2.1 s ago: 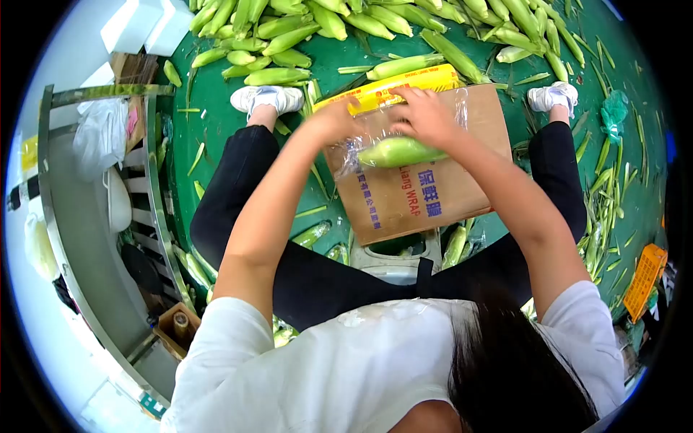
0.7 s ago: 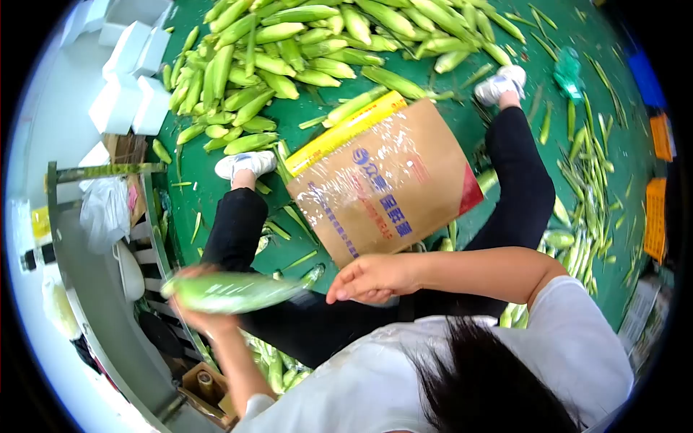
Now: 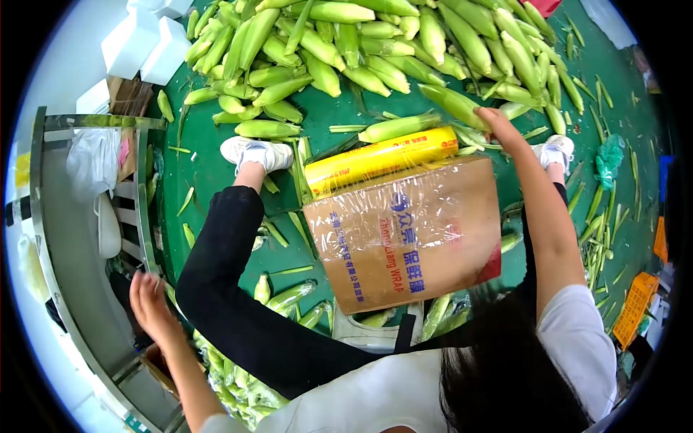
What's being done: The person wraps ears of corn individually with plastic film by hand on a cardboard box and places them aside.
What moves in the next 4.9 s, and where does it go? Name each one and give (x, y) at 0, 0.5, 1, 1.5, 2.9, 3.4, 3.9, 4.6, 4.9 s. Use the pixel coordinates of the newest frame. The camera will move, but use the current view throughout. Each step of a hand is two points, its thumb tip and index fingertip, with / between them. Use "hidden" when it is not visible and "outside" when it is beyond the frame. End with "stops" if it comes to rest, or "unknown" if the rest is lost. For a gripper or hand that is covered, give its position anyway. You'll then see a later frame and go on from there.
green ear of corn: (456, 106) (414, 277) (422, 191) (386, 228) (397, 263) (506, 397) hidden hidden hidden
green ear of corn: (397, 128) (397, 128) (397, 128) (397, 128) (397, 128) (397, 128) (408, 124) (403, 226) (389, 225)
left hand: (141, 287)/(137, 272) (389, 271)/(412, 252) (411, 217)/(404, 185) (374, 263)/(373, 244) (425, 230)/(441, 213) (418, 305)/(440, 301) (390, 136)/(391, 118) (367, 240)/(388, 217) (375, 233)/(381, 206)
right hand: (476, 108)/(474, 121) (453, 313)/(439, 284) (461, 236)/(472, 226) (397, 242)/(397, 214) (394, 288)/(381, 256) (514, 405)/(501, 364) (512, 391)/(520, 386) (483, 235)/(478, 234) (382, 237)/(393, 214)

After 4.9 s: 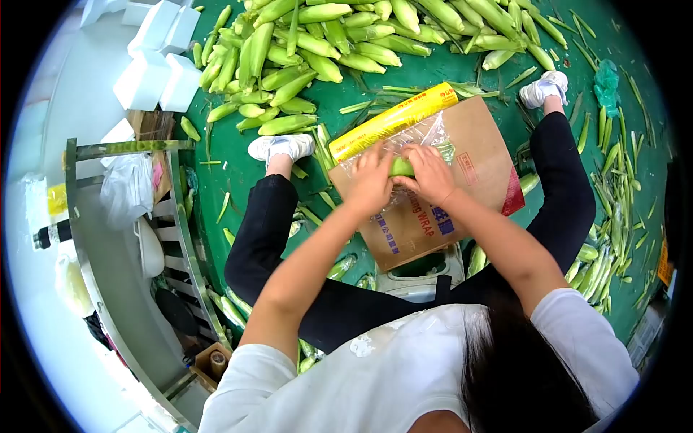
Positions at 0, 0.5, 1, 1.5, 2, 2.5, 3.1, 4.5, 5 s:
green ear of corn: (403, 166) (404, 199) (405, 166) (420, 238) (561, 281) hidden hidden hidden hidden
green ear of corn: (322, 65) (322, 65) (322, 65) (322, 65) (322, 65) (322, 65) (404, 152) (409, 164) (419, 215)
left hand: (392, 176)/(391, 148) (375, 221)/(370, 218) (337, 164)/(338, 144) (435, 173)/(452, 163) (446, 263)/(465, 257) (329, 61)/(332, 70) (380, 182)/(381, 143) (354, 117)/(346, 86) (441, 175)/(456, 155)
right hand: (399, 176)/(402, 153) (411, 197)/(407, 181) (398, 182)/(400, 162) (429, 253)/(415, 238) (583, 284)/(552, 262) (592, 314)/(601, 302) (481, 167)/(476, 170) (394, 183)/(391, 157) (415, 234)/(400, 208)

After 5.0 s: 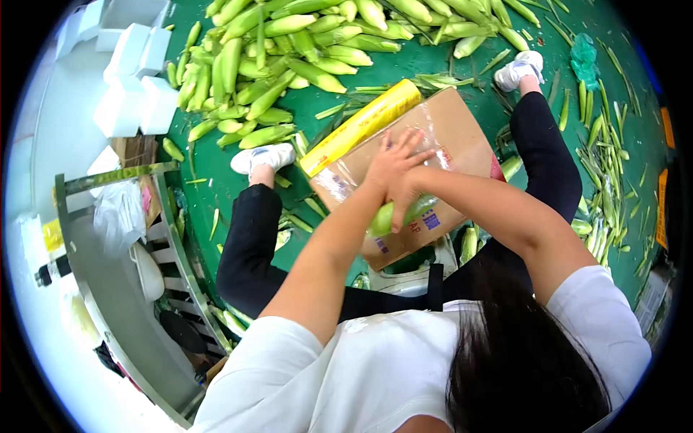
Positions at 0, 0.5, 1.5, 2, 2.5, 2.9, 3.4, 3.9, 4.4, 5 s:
green ear of corn: (401, 213) (410, 229) (388, 350) (321, 403) hidden hidden hidden hidden hidden hidden
green ear of corn: (266, 135) (266, 135) (266, 135) (266, 135) (266, 135) (265, 134) (338, 106) (384, 165) (364, 170) (379, 179)
left hand: (420, 171)/(433, 150) (426, 181)/(438, 160) (367, 323)/(369, 310) (341, 393)/(345, 391) (187, 216)/(183, 211) (261, 124)/(265, 135) (340, 133)/(321, 119) (381, 188)/(376, 163) (352, 194)/(349, 193) (335, 157)/(311, 142)
right hand: (399, 232)/(383, 208) (412, 249)/(405, 219) (402, 339)/(380, 316) (271, 284)/(255, 281) (393, 193)/(389, 188) (439, 169)/(435, 163) (449, 162)/(464, 156) (387, 175)/(390, 163) (385, 177)/(366, 158) (370, 173)/(371, 156)

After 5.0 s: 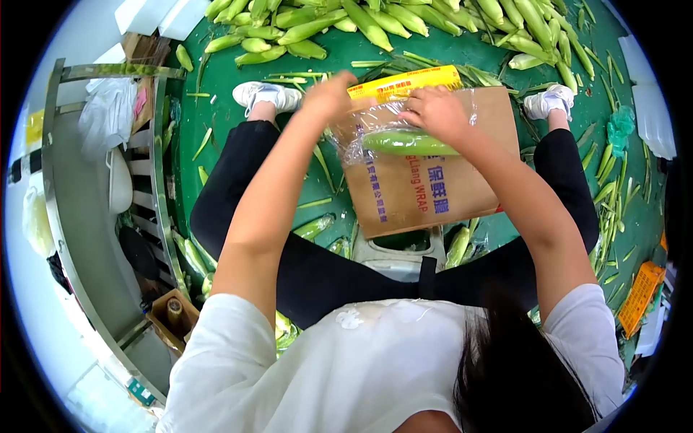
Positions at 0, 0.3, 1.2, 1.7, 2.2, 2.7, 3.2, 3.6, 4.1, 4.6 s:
green ear of corn: (409, 143) (423, 144) (504, 224) (412, 277) (200, 276) hidden hidden hidden hidden hidden
green ear of corn: (367, 25) (367, 25) (367, 25) (367, 25) (367, 25) (361, 28) (397, 84) (427, 135) (400, 131) (398, 147)
left hand: (373, 103)/(350, 80) (440, 109)/(449, 102) (445, 233)/(458, 225) (378, 285)/(387, 267) (211, 318)/(236, 316) (182, 300)/(175, 297) (397, 125)/(382, 93) (402, 149)/(418, 120) (387, 174)/(386, 168) (374, 128)/(364, 105)
right hand: (403, 133)/(408, 118) (407, 163)/(398, 133) (516, 198)/(482, 199) (431, 297)/(428, 267) (321, 80)/(315, 65) (361, 40)/(370, 40) (483, 153)/(502, 144) (462, 149)/(467, 148) (416, 146)/(409, 118) (407, 120)/(409, 107)

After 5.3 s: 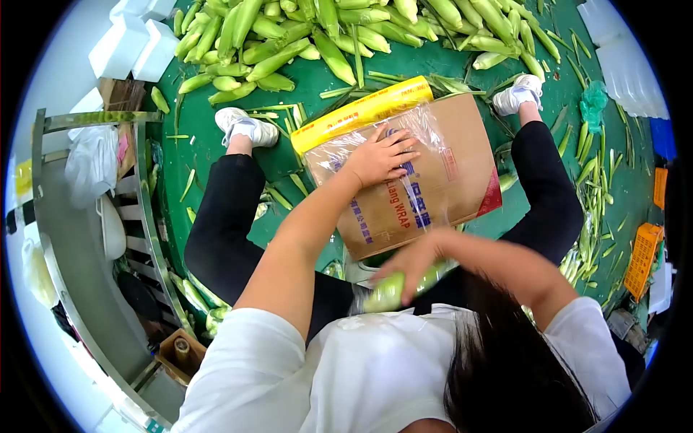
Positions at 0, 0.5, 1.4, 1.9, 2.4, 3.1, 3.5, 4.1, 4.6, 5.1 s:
green ear of corn: (403, 286) (451, 290) hidden hidden hidden hidden hidden hidden hidden hidden
green ear of corn: (335, 57) (335, 57) (337, 57) (387, 135) (387, 127) (366, 145) (373, 156) (377, 152) (391, 200) (466, 219)
left hand: (404, 171)/(418, 154) (435, 222)/(438, 194) (344, 47)/(338, 58) (369, 161)/(371, 122) (368, 151)/(365, 117) (369, 198)/(371, 177) (348, 183)/(346, 180) (324, 116)/(305, 113) (416, 158)/(432, 140) (431, 227)/(441, 205)
right hand: (406, 299)/(380, 281) (464, 258)/(427, 274) (597, 261)/(606, 250) (462, 160)/(465, 156) (436, 143)/(446, 136) (388, 141)/(388, 117) (395, 166)/(385, 143) (374, 147)/(374, 127) (393, 229)/(375, 210) (476, 194)/(439, 213)

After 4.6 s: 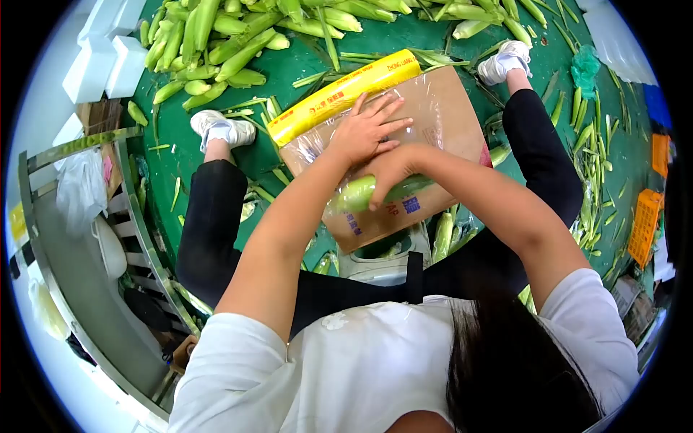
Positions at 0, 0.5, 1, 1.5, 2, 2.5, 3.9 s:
green ear of corn: (374, 189) (456, 208) (153, 349) hidden hidden hidden hidden
green ear of corn: outside outside outside outside (320, 126) (367, 146) (338, 155)
left hand: (396, 141)/(412, 120) (417, 215)/(427, 190) (104, 352)/(125, 351) (206, 316)/(202, 315) (352, 145)/(325, 113) (367, 157)/(370, 123) (337, 186)/(321, 168)
right hand: (379, 220)/(359, 200) (463, 179)/(424, 202) (327, 196)/(317, 192) outside (440, 130)/(458, 115) (383, 142)/(386, 129) (363, 156)/(351, 128)

